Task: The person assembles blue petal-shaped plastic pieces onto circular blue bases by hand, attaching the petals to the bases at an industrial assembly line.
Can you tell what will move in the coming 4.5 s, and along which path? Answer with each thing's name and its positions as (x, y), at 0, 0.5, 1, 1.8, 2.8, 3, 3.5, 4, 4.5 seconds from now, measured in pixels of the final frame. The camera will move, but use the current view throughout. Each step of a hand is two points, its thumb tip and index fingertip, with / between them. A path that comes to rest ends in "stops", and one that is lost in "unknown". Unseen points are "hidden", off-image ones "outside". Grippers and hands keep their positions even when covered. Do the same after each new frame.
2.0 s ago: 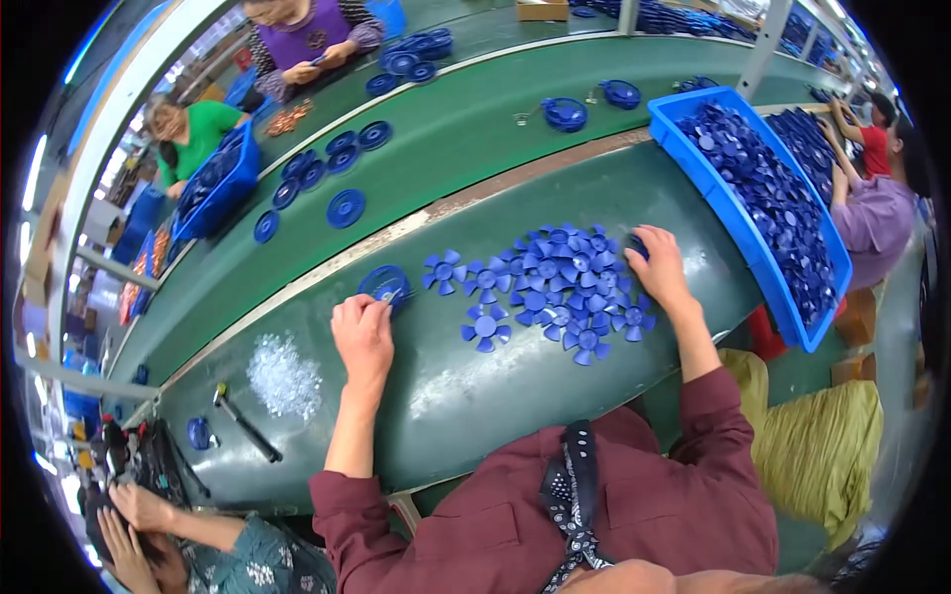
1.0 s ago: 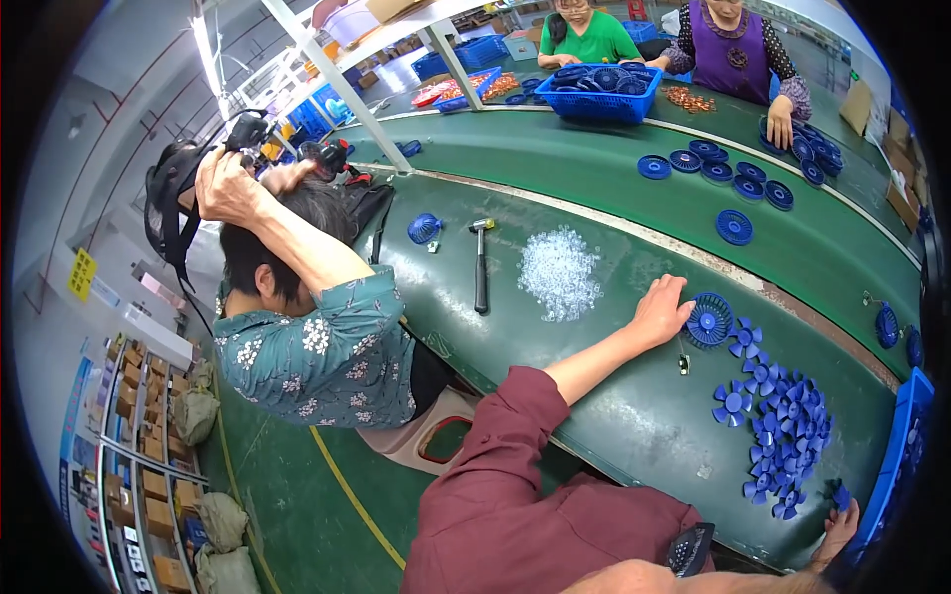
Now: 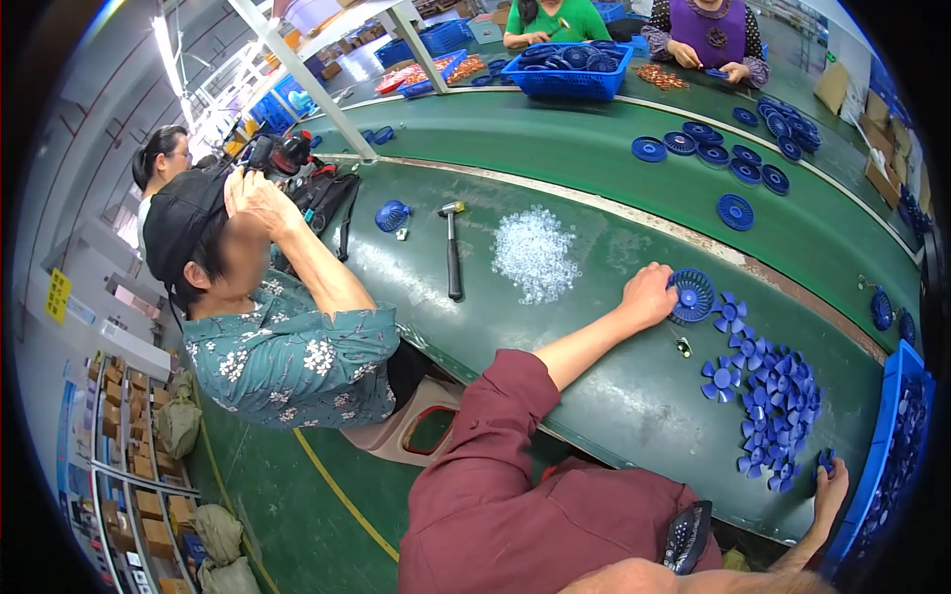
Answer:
round blue fan guard: (689, 296) (698, 314) (706, 367) (679, 362) (866, 309) stops
blue plastic fan blade: (826, 462) (800, 417) (748, 351) (731, 375) hidden hidden hidden hidden hidden
pile of blue fan blades: (773, 401) (773, 401) (773, 401) (773, 401) (777, 391) (793, 387) (824, 395) (894, 435) (894, 435)
left hand: (674, 289)/(668, 279) (717, 295)/(725, 307) (741, 359)/(739, 356) (728, 378)/(734, 358) (714, 394)/(733, 333) (727, 395)/(750, 341) (733, 460)/(764, 445) (842, 424)/(869, 384) (889, 447)/(912, 404)
right hand: (825, 477)/(836, 459) (789, 429)/(811, 410) (732, 379)/(750, 358) (726, 391)/(745, 370) (791, 438)/(816, 423) (786, 400)/(809, 389) (837, 462)/(858, 455) unknown

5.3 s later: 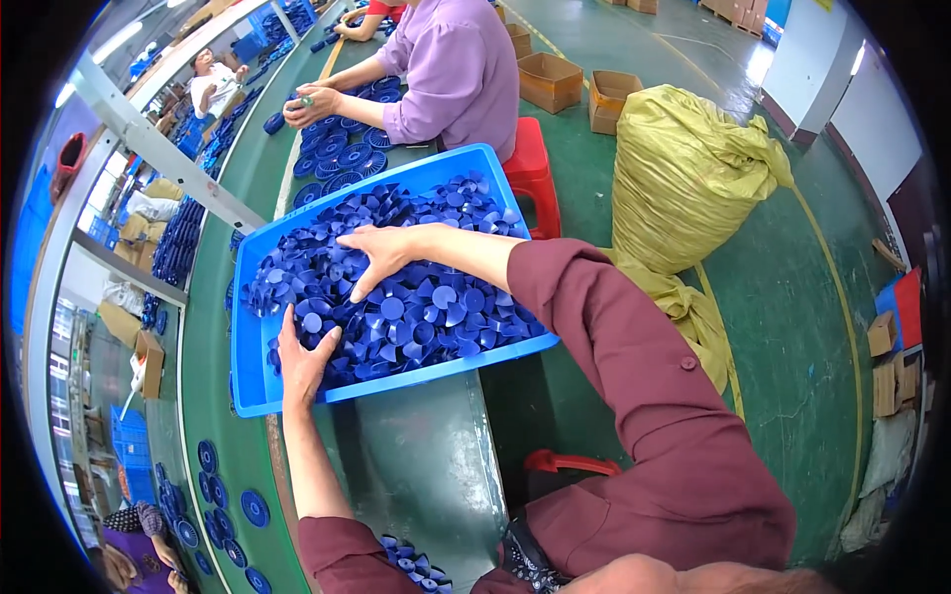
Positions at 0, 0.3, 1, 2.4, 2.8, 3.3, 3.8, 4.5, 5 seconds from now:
pile of blue fan blades: (413, 564) (413, 564) (413, 564) (385, 587) (373, 578) (329, 564) stops
handful of blue fan blades: (330, 290) (325, 283) (310, 286) (348, 573) hidden hidden hidden hidden hidden
handful of blue fan blades: hidden hidden hidden hidden hidden hidden (378, 316) (374, 310) (316, 309)
left hand: (334, 336)/(288, 309) (340, 317)/(293, 295) (337, 314)/(291, 289) outside outside (371, 524)/(307, 491) (391, 357)/(331, 311) (390, 347)/(333, 294) (337, 345)/(278, 298)
right hand: (358, 306)/(337, 241) (355, 300)/(327, 247) (327, 306)/(295, 263) (377, 539)/(340, 529) (360, 556)/(325, 546) (493, 314)/(437, 250) (422, 340)/(380, 264) (408, 340)/(373, 269) (328, 348)/(302, 268)

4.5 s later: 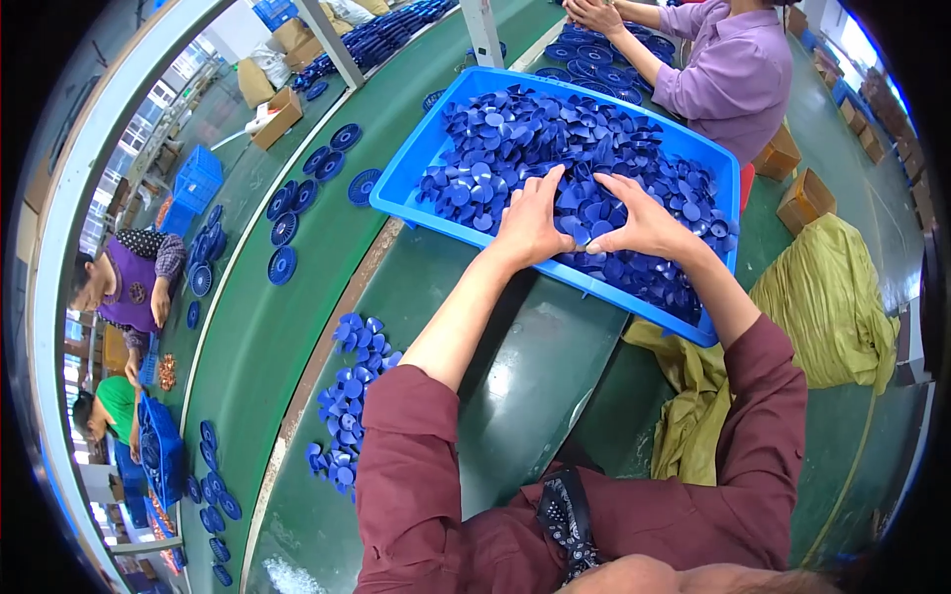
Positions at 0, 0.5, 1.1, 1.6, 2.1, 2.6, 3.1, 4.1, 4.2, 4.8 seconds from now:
pile of blue fan blades: (348, 401) (348, 401) (348, 401) (396, 429) (351, 393) (351, 393) (351, 393) (391, 428) (389, 430) (385, 441)
handful of blue fan blades: (584, 208) (564, 165) (394, 378) (402, 362) hidden hidden hidden hidden hidden hidden
handful of blue fan blades: hidden hidden hidden hidden (577, 227) (578, 203) (543, 200) hidden hidden hidden
left hand: (571, 248)/(556, 168) (552, 210)/(537, 129) (396, 414)/(370, 357) (384, 372)/(366, 333) (541, 251)/(501, 195) (580, 221)/(559, 173) (544, 219)/(522, 166) (511, 463)/(517, 436) (508, 469)/(514, 445) (356, 519)/(344, 516)
right hand: (599, 255)/(604, 176) (562, 204)/(571, 125) (421, 393)/(392, 327) (487, 334)/(462, 294) (629, 281)/(621, 204) (591, 245)/(594, 175) (560, 247)/(561, 164) (530, 359)/(512, 333) (534, 360)/(519, 335) (540, 336)/(531, 320)

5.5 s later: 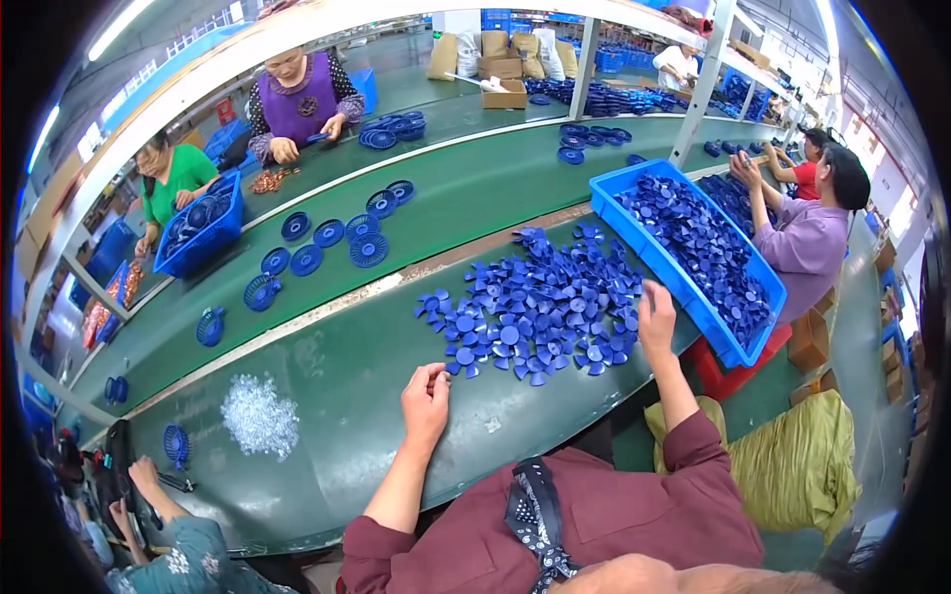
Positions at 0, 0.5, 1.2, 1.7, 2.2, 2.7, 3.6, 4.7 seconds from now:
blue plastic fan blade: hidden hidden hidden hidden (614, 350) (603, 352) (578, 359) (489, 429)
left hand: (440, 378)/(442, 368) (421, 373)/(420, 366) (415, 337)/(415, 332) (441, 335)/(441, 331) (437, 332)/(436, 326) (442, 330)/(440, 325) (436, 334)/(437, 328) (332, 297)/(321, 276)
right hand: (646, 298)/(646, 285) (512, 252)/(511, 234) (557, 308)/(556, 289) (654, 347)/(653, 331) (614, 349)/(616, 328) (618, 361)/(607, 338) (580, 370)/(580, 350) (493, 443)/(495, 421)

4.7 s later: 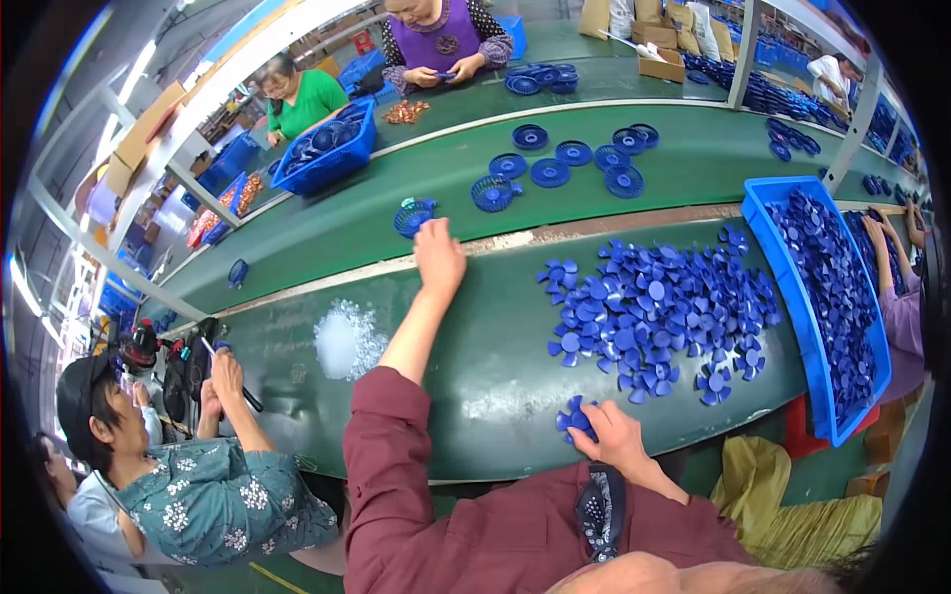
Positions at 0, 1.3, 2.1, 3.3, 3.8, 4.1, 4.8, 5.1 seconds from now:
round blue fan guard: (493, 192) (481, 318) (533, 323) (554, 272) (641, 174) stops
round blue fan guard: (415, 218) (418, 322) (423, 319) (423, 319) (448, 304) (433, 296) (468, 326) (488, 352)
blue plastic fan blade: (575, 419) (583, 405) (572, 377) (539, 283) hidden hidden hidden hidden
blue plastic fan blade: hidden hidden hidden hidden hidden (526, 349) (517, 382) (525, 393)
left hand: (452, 243)/(443, 219) (465, 307)/(459, 290) (509, 316)/(530, 320) (481, 308)/(461, 291) (480, 316)/(465, 298) (451, 319)/(441, 314) (470, 322)/(465, 304) (473, 334)/(469, 331)
right hand: (573, 434)/(583, 413) (578, 418)/(588, 398) (574, 391)/(579, 364) (544, 286)/(555, 292) (546, 273)/(547, 258) (522, 343)/(526, 328) (528, 400)/(531, 383) (532, 408)/(537, 388)

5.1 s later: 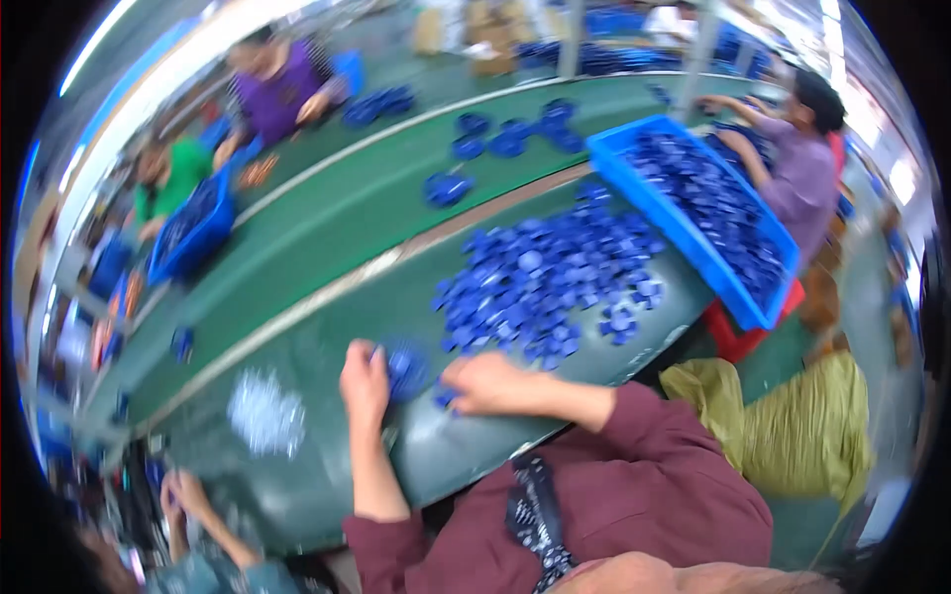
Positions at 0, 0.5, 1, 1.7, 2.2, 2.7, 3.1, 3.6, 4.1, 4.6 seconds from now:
round blue fan guard: (401, 371) (438, 337) (449, 341) (427, 171) stops
blue plastic fan blade: (447, 395) (426, 351) (431, 342) hidden hidden hidden hidden hidden hidden hidden
blue plastic fan blade: hidden hidden hidden hidden (467, 275) (398, 340) (401, 337) (397, 338) (401, 350) (418, 340)
left hand: (379, 354)/(374, 353) (398, 328)/(422, 331) (428, 344)/(422, 337) (401, 334)/(398, 326) (419, 343)/(420, 336) (393, 348)/(393, 342) (404, 350)/(402, 336) (401, 353)/(397, 349) (419, 356)/(411, 348) (428, 355)/(414, 348)
right hand: (459, 406)/(457, 387) (443, 363)/(435, 342) (439, 349)/(437, 313) (470, 278)/(467, 255) (469, 281)/(472, 263) (399, 343)/(396, 336) (403, 341)/(403, 334) (400, 344)/(403, 335) (405, 351)/(405, 340) (421, 344)/(420, 332)

